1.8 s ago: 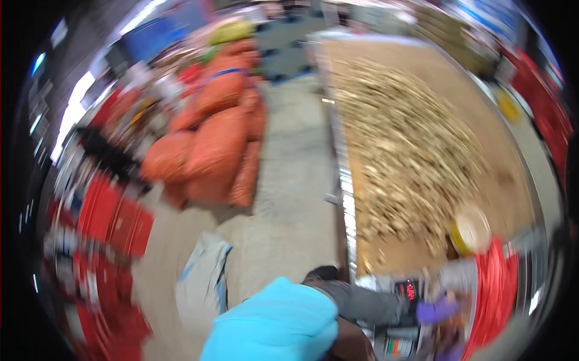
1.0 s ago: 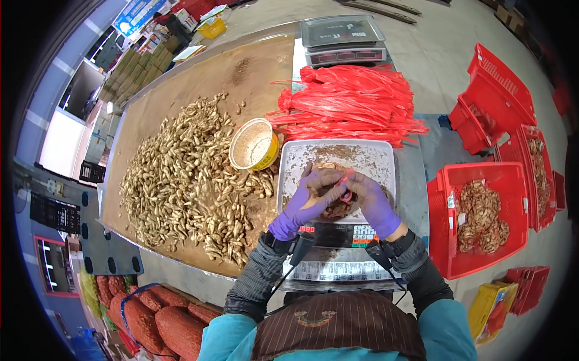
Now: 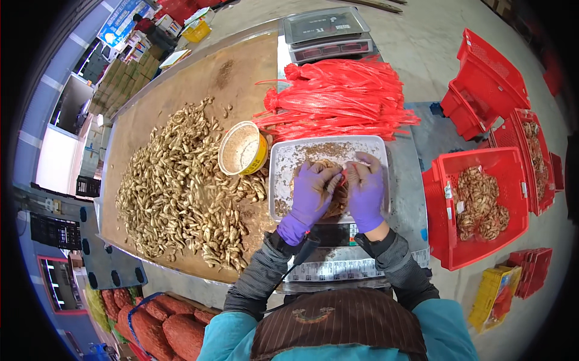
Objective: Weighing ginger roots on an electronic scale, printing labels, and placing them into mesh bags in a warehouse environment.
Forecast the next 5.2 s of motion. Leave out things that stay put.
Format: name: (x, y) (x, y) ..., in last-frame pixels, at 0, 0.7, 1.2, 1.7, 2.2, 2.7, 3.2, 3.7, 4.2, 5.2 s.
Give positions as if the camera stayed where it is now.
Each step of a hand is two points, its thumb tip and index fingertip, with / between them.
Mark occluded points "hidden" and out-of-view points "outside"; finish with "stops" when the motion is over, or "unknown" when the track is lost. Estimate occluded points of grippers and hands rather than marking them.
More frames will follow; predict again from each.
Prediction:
red mesh bag filled with ginger: (336, 193) (480, 195) stops
yellow plastic bowl: (243, 149) (276, 150) (320, 174) stops
long strip of white labels: (339, 270) (339, 270) (339, 270) (412, 264) (435, 262) (421, 266) (402, 267) (340, 263) (333, 272) (333, 272)
small white label: hidden hidden hidden hidden (465, 239) (443, 259) (438, 259) (392, 180) (335, 177) hidden
small handful of ginger roots: hidden hidden hidden hidden hidden hidden hidden hidden (210, 246) (294, 168)
left hand: (337, 179)/(339, 171) (272, 189)/(278, 181) (360, 264)/(366, 250) (425, 246)/(428, 236) (422, 261)/(419, 255) (436, 254)/(433, 250) (438, 250)/(433, 250) (404, 246)/(402, 229) (232, 247)/(197, 233) (309, 185)/(304, 162)
right hand: (350, 166)/(352, 164) (552, 245)/(558, 228) (435, 255)/(427, 267) (433, 254)/(413, 257) (454, 248)/(448, 243) (441, 254)/(438, 247) (437, 256)/(437, 252) (404, 182)/(400, 174) (340, 175)/(345, 164) (348, 165)/(350, 157)

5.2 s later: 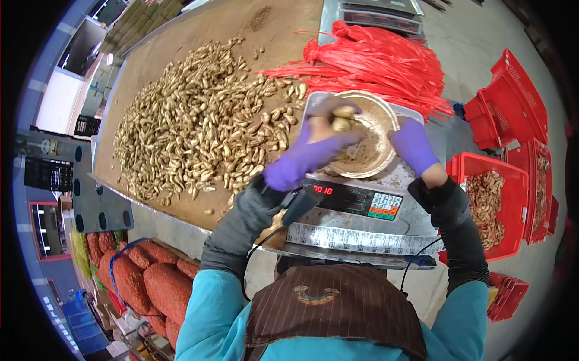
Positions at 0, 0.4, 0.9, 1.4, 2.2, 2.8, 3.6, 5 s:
small handful of ginger roots: (343, 118) (352, 135) (352, 135) (352, 135) hidden hidden hidden hidden
large handful of ginger roots: hidden hidden hidden (200, 157) (314, 120) (352, 137) hidden hidden
large handful of ginger roots: hidden hidden hidden hidden hidden (228, 198) (320, 121) (358, 140)
left hand: (359, 140)/(356, 115) (251, 146)/(238, 131) (148, 167)/(145, 175) (199, 158)/(201, 159) (320, 132)/(310, 103) (216, 193)/(201, 171) (329, 147)/(324, 102) (333, 72)/(333, 72)
right hand: (389, 132)/(391, 126) (401, 120)/(407, 107) (257, 171)/(265, 153) (204, 144)/(213, 140) (332, 107)/(334, 101) (277, 198)/(274, 193) (331, 161)/(326, 106) (350, 86)/(351, 83)

